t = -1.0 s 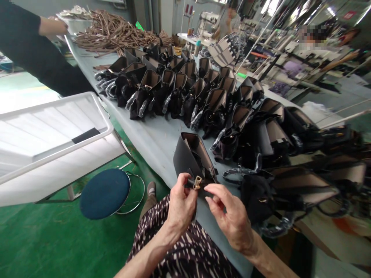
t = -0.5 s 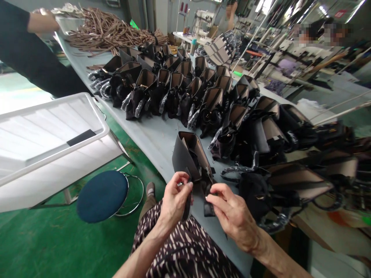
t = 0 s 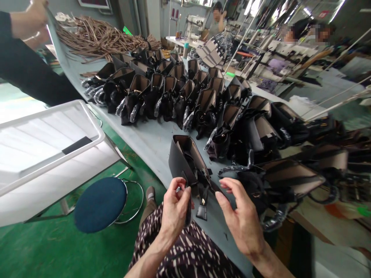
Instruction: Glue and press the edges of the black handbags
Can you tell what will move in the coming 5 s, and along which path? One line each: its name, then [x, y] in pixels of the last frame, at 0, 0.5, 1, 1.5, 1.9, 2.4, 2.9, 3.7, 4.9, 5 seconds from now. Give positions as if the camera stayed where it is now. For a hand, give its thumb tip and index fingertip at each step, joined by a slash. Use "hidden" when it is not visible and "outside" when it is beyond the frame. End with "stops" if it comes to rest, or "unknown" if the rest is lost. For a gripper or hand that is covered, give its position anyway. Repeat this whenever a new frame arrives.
black handbag with gold clasp and plastic-wrapped handles: [188, 164] [191, 168] [190, 175] [194, 176] [193, 175] [194, 172] [196, 191] stops
left hand: [191, 186]/[186, 186] [197, 195]/[190, 194] [206, 215]/[201, 215] [194, 168]/[195, 169] [195, 186]/[207, 181] [206, 195]/[201, 191] [182, 181]/[178, 188] [186, 178]/[182, 182] [191, 174]/[187, 182] [192, 173]/[188, 181]
right hand: [220, 194]/[218, 186] [213, 185]/[212, 179] [211, 184]/[211, 179] [215, 179]/[209, 177] [216, 173]/[209, 173] [217, 173]/[211, 175] [219, 181]/[217, 187] [217, 184]/[214, 187] [218, 178]/[213, 174] [218, 177]/[213, 174]

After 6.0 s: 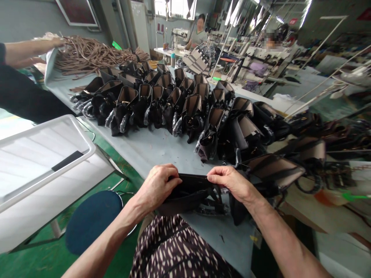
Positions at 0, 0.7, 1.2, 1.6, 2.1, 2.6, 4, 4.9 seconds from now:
black handbag with gold clasp and plastic-wrapped handles: [188, 194] [184, 192] [182, 191] [184, 190] [183, 192] [181, 190] [180, 188] [185, 189]
left hand: [181, 179]/[179, 186] [179, 173]/[178, 180] [178, 173]/[176, 179] [172, 175]/[171, 183] [173, 175]/[175, 160] [173, 166]/[176, 168] [175, 166]/[178, 171] [228, 239]/[209, 207]
right hand: [207, 177]/[208, 181] [207, 170]/[202, 172] [197, 171]/[194, 171] [198, 170]/[196, 174] [199, 173]/[199, 179] [199, 172]/[199, 177] [191, 166]/[192, 171] [189, 166]/[193, 174]

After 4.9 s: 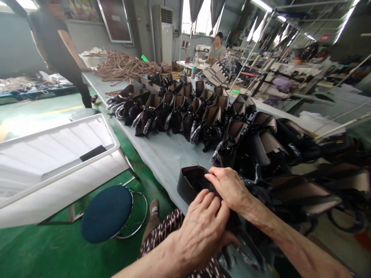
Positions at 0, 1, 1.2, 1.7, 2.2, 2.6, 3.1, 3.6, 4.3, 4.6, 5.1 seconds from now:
black handbag with gold clasp and plastic-wrapped handles: [203, 195] [198, 215] [199, 215] [205, 214] [205, 213] [204, 212] [206, 211] [202, 216] [205, 214] [206, 213] [209, 213]
left hand: [249, 253]/[228, 217] [191, 186]/[191, 181] [194, 184]/[194, 183] [197, 192]/[199, 196] [194, 176]/[192, 182] [190, 176]/[191, 182] [187, 177]/[193, 177] [180, 185]/[189, 173] [203, 187]/[208, 177] [204, 180]/[206, 179] [206, 178]/[206, 182]
right hand: [208, 173]/[211, 182] [207, 187]/[208, 195] [207, 187]/[209, 194] [211, 183]/[211, 190] [206, 183]/[209, 185] [203, 178]/[203, 179] [202, 176]/[201, 177] [208, 176]/[205, 178] [218, 181]/[216, 185] stops

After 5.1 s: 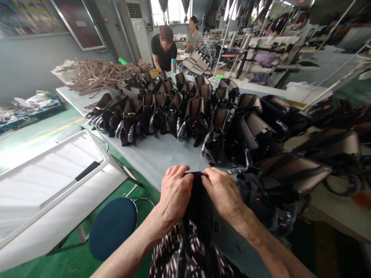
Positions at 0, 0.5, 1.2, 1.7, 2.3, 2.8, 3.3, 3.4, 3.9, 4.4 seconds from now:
black handbag with gold clasp and plastic-wrapped handles: [198, 215] [201, 214] [205, 215] [204, 215] [204, 215] [184, 200] [196, 219] stops
left hand: [191, 178]/[192, 182] [188, 175]/[191, 180] [190, 172]/[197, 172] [190, 172]/[196, 174] [193, 185]/[179, 160] [166, 203]/[178, 179] [170, 211]/[187, 203] [171, 204]/[184, 193] [194, 200]/[194, 198] [189, 199]/[192, 203]
right hand: [205, 176]/[204, 182] [204, 175]/[204, 182] [203, 174]/[203, 176] [199, 172]/[200, 178] [194, 171]/[195, 177] [200, 172]/[203, 179] [217, 197]/[224, 209] [217, 196]/[223, 208] [218, 194]/[221, 206] [218, 192]/[221, 204]

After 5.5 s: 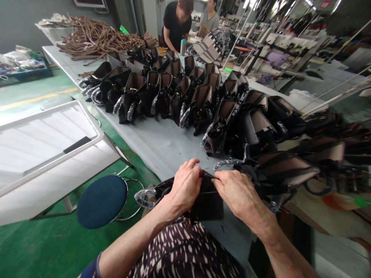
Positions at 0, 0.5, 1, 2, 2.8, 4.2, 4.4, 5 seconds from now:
black handbag with gold clasp and plastic-wrapped handles: [196, 197] [196, 197] [196, 196] [195, 201] [194, 202] [194, 207] [195, 206] [199, 218]
left hand: [198, 179]/[203, 177] [201, 183]/[205, 187] [202, 174]/[203, 176] [202, 175]/[207, 172] [200, 176]/[209, 166] [174, 184]/[175, 181] [177, 184]/[179, 184] [173, 194]/[180, 192]
right hand: [216, 177]/[218, 186] [218, 176]/[218, 185] [218, 178]/[221, 188] [209, 176]/[213, 182] [210, 176]/[208, 178] [217, 182]/[213, 187] [216, 182]/[213, 190] [216, 191]/[217, 197]

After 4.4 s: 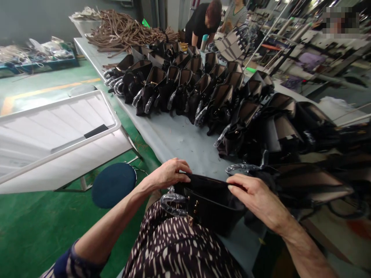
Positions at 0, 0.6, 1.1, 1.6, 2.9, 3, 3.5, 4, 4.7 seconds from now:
black handbag with gold clasp and plastic-wrapped handles: [208, 205] [211, 216] [209, 215] [212, 212] stops
left hand: [190, 180]/[193, 180] [186, 189]/[192, 188] [186, 191]/[192, 188] [206, 188]/[213, 182] [210, 184]/[214, 181] [209, 184]/[214, 185] [220, 188]/[219, 186] [218, 187]/[218, 186] [210, 183]/[212, 185]
right hand: [232, 184]/[227, 191] [231, 193]/[231, 200] [227, 191]/[228, 196] [229, 189]/[228, 196] [230, 187]/[232, 193] [229, 185]/[231, 192] [227, 183]/[228, 190] [227, 185]/[230, 192] [227, 184]/[231, 192]

